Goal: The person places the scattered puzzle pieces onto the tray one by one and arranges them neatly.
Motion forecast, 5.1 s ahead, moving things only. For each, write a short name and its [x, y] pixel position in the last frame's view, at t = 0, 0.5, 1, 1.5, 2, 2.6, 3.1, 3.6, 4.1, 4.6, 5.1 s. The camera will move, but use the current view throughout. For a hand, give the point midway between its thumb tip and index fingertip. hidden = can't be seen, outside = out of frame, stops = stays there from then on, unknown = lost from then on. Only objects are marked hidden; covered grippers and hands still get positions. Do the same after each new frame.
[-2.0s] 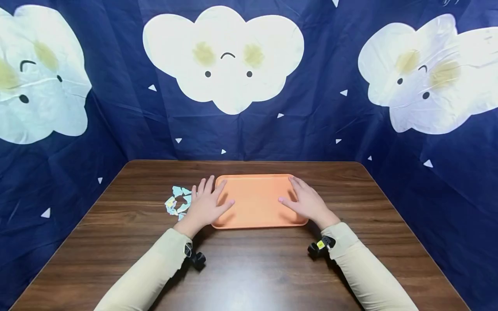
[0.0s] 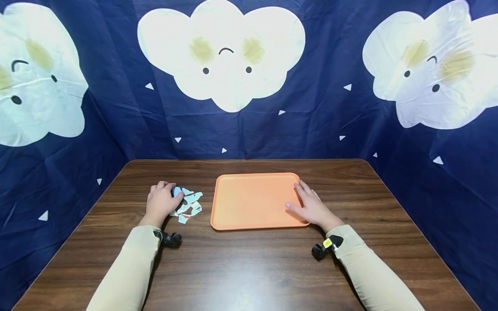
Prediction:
plain light blue puzzle piece: [177, 191] [177, 190] [176, 189] [176, 184] [183, 181] [200, 180] [210, 179] [222, 179] [229, 181] [231, 184] [231, 185]
left hand: [170, 189] [169, 188] [169, 188] [167, 183] [176, 182] [193, 181] [204, 180] [216, 180] [221, 183] [222, 187] [222, 187]

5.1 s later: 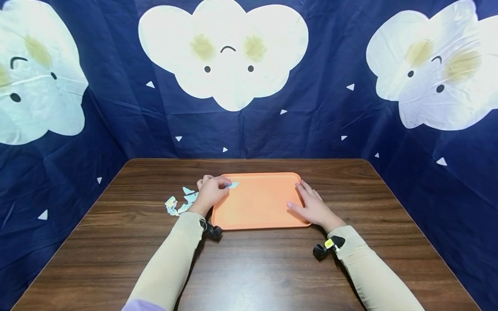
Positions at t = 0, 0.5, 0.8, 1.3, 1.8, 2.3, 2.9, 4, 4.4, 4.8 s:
blue puzzle piece with yellow picture: [171, 205] [171, 205] [171, 205] [171, 205] [171, 205] [171, 205] [170, 204] [175, 195] [190, 184] [201, 179]
left hand: [223, 187] [219, 182] [207, 182] [182, 186] [170, 193] [166, 197] [163, 204] [167, 193] [182, 183] [192, 177]

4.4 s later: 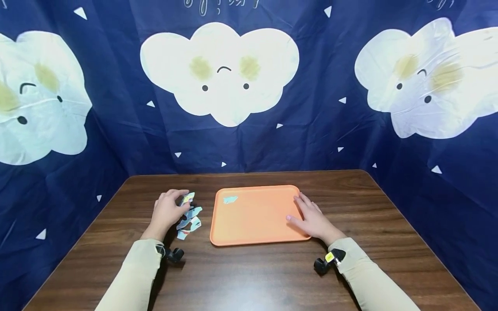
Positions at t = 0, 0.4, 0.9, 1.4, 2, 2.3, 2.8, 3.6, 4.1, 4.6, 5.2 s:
blue puzzle piece with yellow picture: [188, 199] [198, 194] [208, 188] [216, 186] [225, 187] [228, 186] [236, 185] [248, 184] [254, 191] [256, 195] [257, 198]
left hand: [180, 198] [190, 192] [201, 187] [210, 185] [218, 186] [222, 184] [229, 181] [242, 180] [249, 187] [251, 191] [251, 194]

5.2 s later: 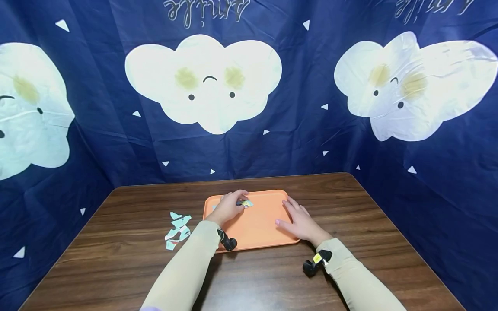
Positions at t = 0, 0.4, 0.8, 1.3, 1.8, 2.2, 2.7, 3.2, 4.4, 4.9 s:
left hand: [240, 201] [239, 197] [221, 189] [195, 193] [177, 197] [167, 203] [167, 213] [174, 220] [174, 223] [173, 219]

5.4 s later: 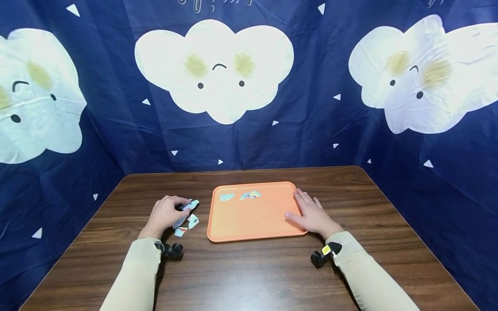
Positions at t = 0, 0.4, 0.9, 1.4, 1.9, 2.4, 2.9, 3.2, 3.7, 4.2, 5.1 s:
long light blue puzzle piece with dark dot: [191, 205] [195, 202] [204, 198] [213, 193] [223, 190] [235, 187] [245, 185] [250, 185] [258, 186] [267, 190] [270, 195]
left hand: [181, 206] [186, 204] [195, 198] [205, 194] [216, 191] [227, 187] [237, 184] [241, 185] [251, 185] [259, 188] [262, 191]

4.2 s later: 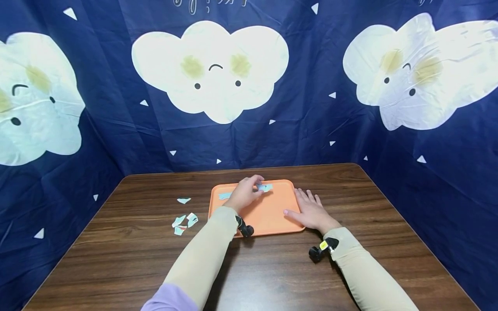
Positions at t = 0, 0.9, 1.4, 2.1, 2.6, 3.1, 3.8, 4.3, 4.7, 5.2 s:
light blue puzzle piece with dark stripe: [192, 219] [192, 219] [192, 219] [192, 219] [192, 219] [192, 219] [192, 219] [192, 219] [192, 216] [203, 206]
left hand: [257, 186] [260, 189] [261, 187] [242, 183] [213, 191] [193, 202] [183, 217] [184, 218] [182, 214] [194, 205]

